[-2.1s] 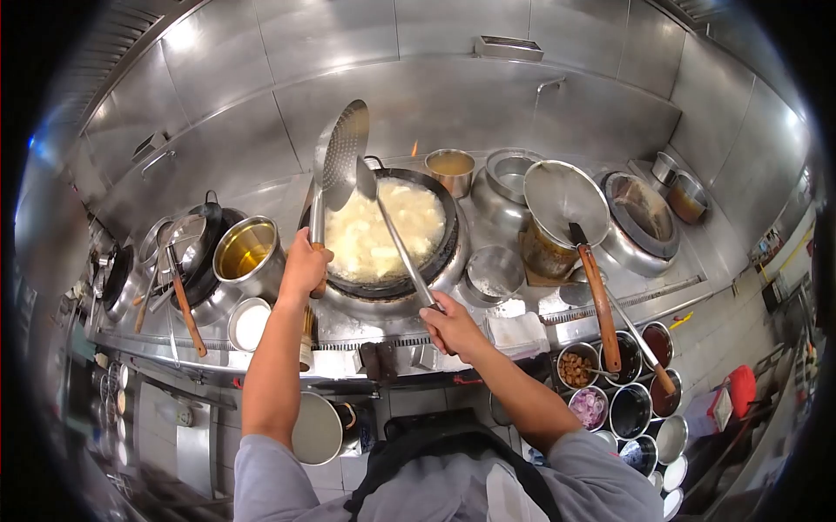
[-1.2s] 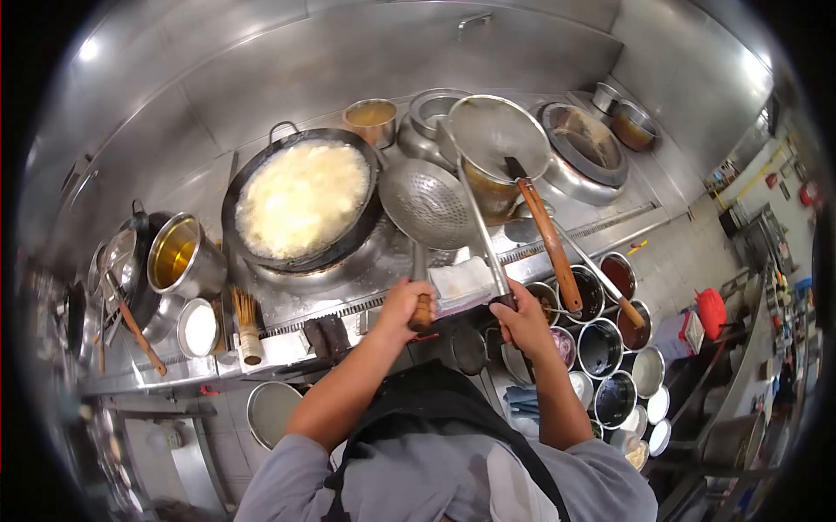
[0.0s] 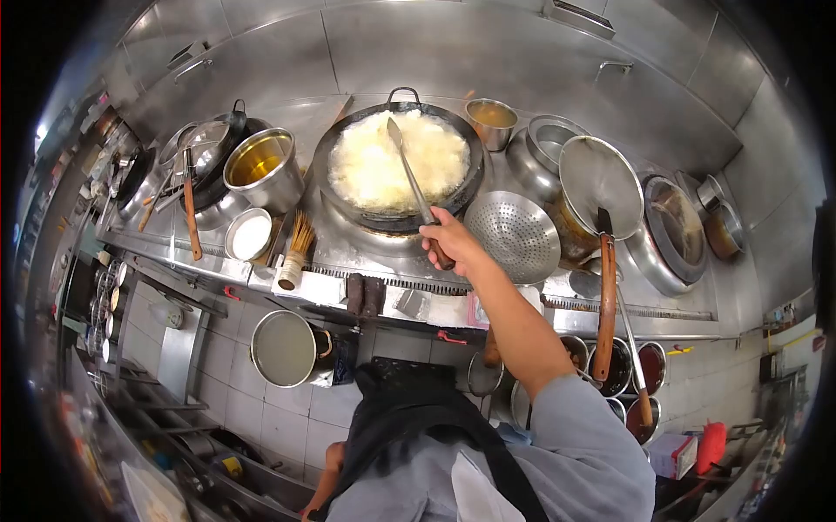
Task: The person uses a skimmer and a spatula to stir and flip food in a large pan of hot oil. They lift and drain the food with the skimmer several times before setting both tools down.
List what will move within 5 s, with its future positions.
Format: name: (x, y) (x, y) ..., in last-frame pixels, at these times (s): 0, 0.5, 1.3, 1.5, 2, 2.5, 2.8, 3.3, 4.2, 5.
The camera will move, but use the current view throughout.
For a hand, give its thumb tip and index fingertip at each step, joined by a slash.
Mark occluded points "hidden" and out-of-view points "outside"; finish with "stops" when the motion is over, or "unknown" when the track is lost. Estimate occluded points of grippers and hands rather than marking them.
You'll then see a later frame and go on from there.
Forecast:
long metal spatula: (417, 192) (454, 221) (423, 228) (410, 214) (405, 207) (385, 169) (403, 188) (464, 217) (417, 228) (439, 251)
left hand: (352, 442)/(349, 441) (323, 422)/(323, 416) (305, 420)/(306, 419) (316, 442)/(317, 442) (321, 443)/(321, 439) (309, 437)/(310, 435) (313, 438)/(315, 436) (314, 419)/(318, 418) (312, 435)/(313, 430) (313, 431)/(316, 429)
right hand: (423, 229)/(427, 212) (483, 285)/(483, 257) (430, 294)/(441, 264) (425, 277)/(435, 252) (428, 258)/(430, 240) (386, 195)/(390, 190) (418, 230)/(421, 215) (477, 279)/(484, 252) (437, 279)/(435, 263) (466, 330)/(472, 297)

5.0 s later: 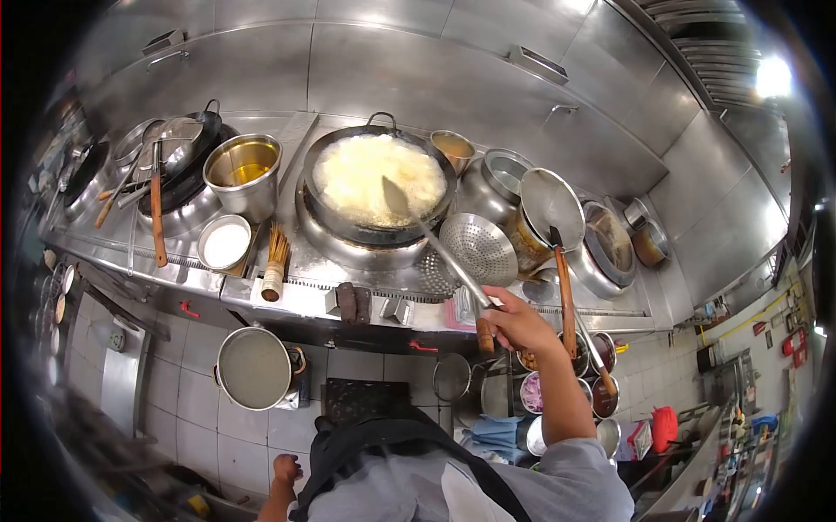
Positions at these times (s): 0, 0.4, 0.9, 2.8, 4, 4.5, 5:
long metal spatula: (447, 256) (418, 238) (478, 252) (493, 303) stops
right hand: (485, 315)/(481, 291) (454, 299)/(450, 276) (501, 314)/(504, 289) unknown

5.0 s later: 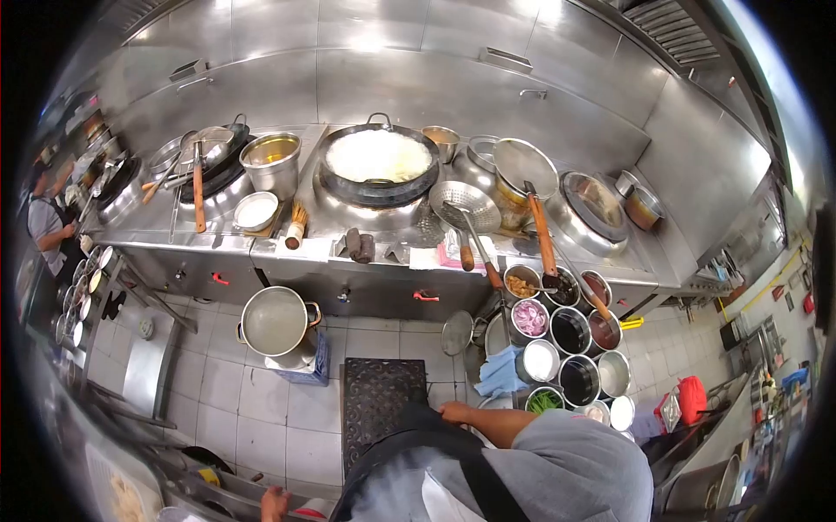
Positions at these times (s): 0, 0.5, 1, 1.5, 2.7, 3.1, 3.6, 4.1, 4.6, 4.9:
right hand: (438, 420)/(438, 419) (441, 422)/(439, 421) (441, 425)/(438, 423) (436, 425)/(436, 422) (415, 428)/(410, 423) (450, 499)/(419, 508) (456, 507)/(404, 515) (448, 514)/(388, 515) (436, 521)/outside (439, 521)/outside

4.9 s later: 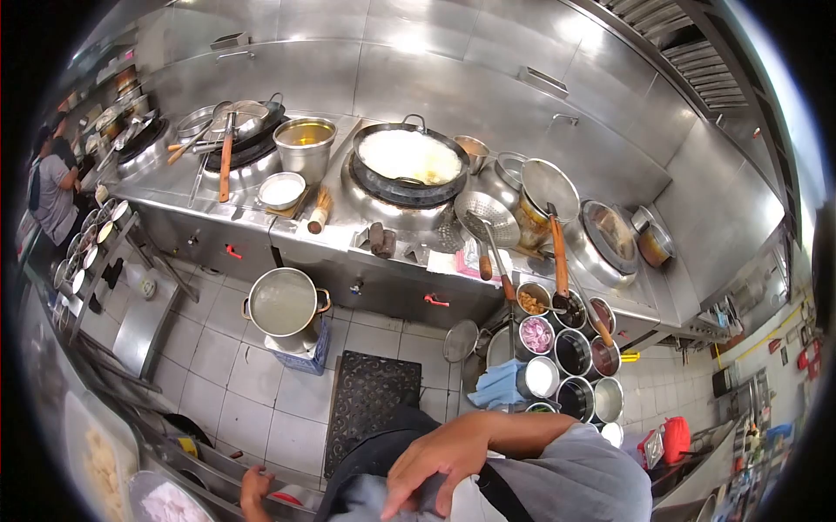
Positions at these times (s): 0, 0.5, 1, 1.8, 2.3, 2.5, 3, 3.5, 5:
right hand: (444, 515)/(390, 515) (444, 516)/(383, 513) (467, 507)/(416, 513) (417, 425)/(422, 417) stops

